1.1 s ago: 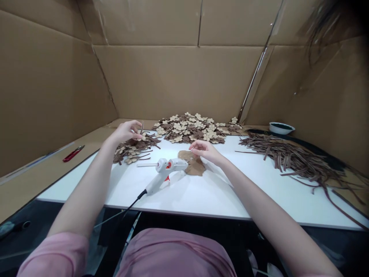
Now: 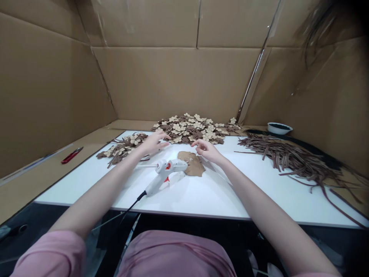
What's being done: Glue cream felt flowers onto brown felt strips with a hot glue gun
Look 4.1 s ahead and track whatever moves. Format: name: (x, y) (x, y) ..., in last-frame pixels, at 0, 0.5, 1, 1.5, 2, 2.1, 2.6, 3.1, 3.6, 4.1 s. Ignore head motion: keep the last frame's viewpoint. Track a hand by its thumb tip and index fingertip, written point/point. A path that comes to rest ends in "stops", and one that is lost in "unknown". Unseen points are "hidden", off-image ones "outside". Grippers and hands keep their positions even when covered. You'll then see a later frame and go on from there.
cream felt flower with brown back: hidden (183, 142) (183, 142) (188, 145) (191, 150) (191, 150) (190, 150) (191, 152) (190, 153) (184, 142)
left hand: (169, 143)/(170, 141) (175, 144)/(176, 142) (177, 145)/(179, 142) (182, 145)/(186, 144) (186, 149)/(191, 148) (186, 149)/(191, 148) (185, 150)/(189, 147) (186, 151)/(191, 149) (184, 152)/(190, 148) (177, 143)/(181, 138)
right hand: (197, 151)/(192, 148) (204, 149)/(201, 148) (206, 148)/(204, 148) (194, 146)/(195, 140) (191, 146)/(193, 146) (192, 145)/(194, 147) (198, 138)/(200, 143) (200, 135)/(200, 142) (200, 135)/(201, 141) (201, 138)/(204, 142)

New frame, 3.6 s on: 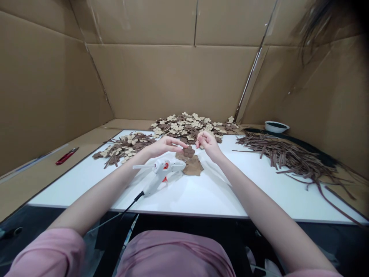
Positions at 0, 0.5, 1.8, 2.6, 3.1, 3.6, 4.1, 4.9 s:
cream felt flower with brown back: (189, 152) (182, 141) (180, 141) (180, 141) (180, 141) (178, 145) (175, 148) (175, 148)
left hand: (183, 151)/(188, 147) (175, 142)/(179, 137) (171, 141)/(175, 137) (171, 141)/(175, 137) (172, 141)/(175, 137) (174, 145)/(176, 142) (171, 146)/(172, 143) (178, 140)/(180, 137)
right hand: (198, 134)/(199, 140) (199, 137)/(202, 141) (190, 153)/(194, 146) (190, 150)/(192, 146) (191, 145)/(191, 142) (196, 145)/(198, 133) (236, 149)/(233, 147) (204, 143)/(202, 143)

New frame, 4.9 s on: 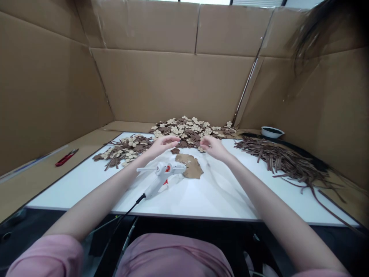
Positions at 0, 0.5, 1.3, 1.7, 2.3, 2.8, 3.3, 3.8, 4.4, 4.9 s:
cream felt flower with brown back: (175, 151) (175, 151) hidden hidden hidden hidden hidden (173, 149) (177, 147) (183, 147)
brown felt strip: hidden (193, 153) (193, 156) (189, 157) (186, 157) (184, 155) (186, 157) (189, 158) stops
left hand: (179, 143)/(180, 141) (175, 145)/(177, 137) (181, 148)/(183, 146) (184, 151)/(185, 146) (181, 149)/(181, 143) (180, 148)/(178, 141) (181, 149)/(180, 142) (178, 152)/(181, 149) (179, 145)/(179, 144) (183, 144)/(184, 143)
right hand: (204, 146)/(202, 146) (188, 149)/(188, 149) (186, 150)/(187, 148) (183, 154)/(190, 148) (182, 155)/(188, 150) (183, 158)/(187, 151) (184, 154)/(185, 157) stops

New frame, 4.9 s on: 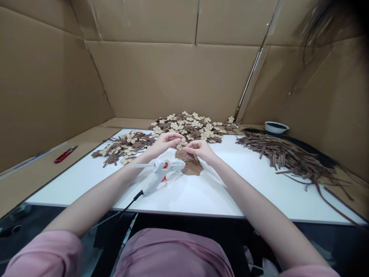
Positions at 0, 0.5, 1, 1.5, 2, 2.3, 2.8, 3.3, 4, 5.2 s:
left hand: (182, 141)/(184, 139) (182, 141)/(184, 141) (184, 144)/(186, 143) (185, 145)/(185, 142) (185, 146)/(185, 143) (184, 147)/(185, 143) (184, 146)/(184, 142) (183, 146)/(183, 142) (185, 149)/(186, 144) (186, 149)/(187, 145)
right hand: (183, 149)/(185, 153) (183, 149)/(186, 155) (182, 152)/(187, 156) (183, 151)/(186, 155) (183, 151)/(186, 155) (181, 150)/(185, 154) (182, 155)/(185, 156) (183, 155)/(186, 157) (186, 155)/(185, 148) (183, 153)/(185, 143)

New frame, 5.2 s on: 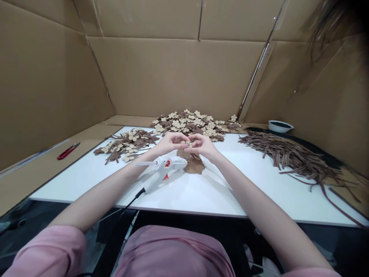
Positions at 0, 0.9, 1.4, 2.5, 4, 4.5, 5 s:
white hot glue gun: (162, 167) (162, 167) (162, 167) (162, 167) (163, 167) (145, 159) (151, 155)
left hand: (188, 147)/(189, 143) (188, 146)/(189, 142) (188, 145)/(189, 142) (190, 147)/(190, 145) (169, 184)/(164, 179) (158, 170)/(158, 168) (163, 170)/(161, 168)

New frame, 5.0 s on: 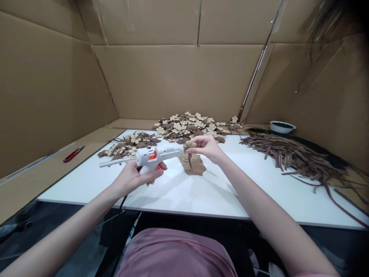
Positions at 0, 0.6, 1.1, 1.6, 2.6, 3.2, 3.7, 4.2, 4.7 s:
white hot glue gun: (152, 157) (151, 157) (150, 158) (151, 158) (150, 159) (145, 159) (138, 155) (137, 155) (148, 156)
brown felt strip: (190, 158) (190, 159) (190, 160) (190, 161) (190, 161) (190, 160) (190, 160) (190, 160) (200, 158)
left hand: (164, 171)/(162, 170) (163, 172)/(161, 172) (164, 171)/(159, 174) (165, 171)/(159, 175) (165, 172)/(158, 175) (160, 174)/(158, 173) (156, 169)/(154, 168) (155, 169)/(153, 168) (159, 169)/(157, 169)
right hand: (187, 153)/(187, 146) (187, 154)/(187, 146) (188, 154)/(188, 146) (188, 155)/(188, 146) (188, 155)/(188, 147) (188, 154)/(188, 146) (188, 154)/(187, 147) (187, 154)/(187, 147) (195, 155)/(200, 153)

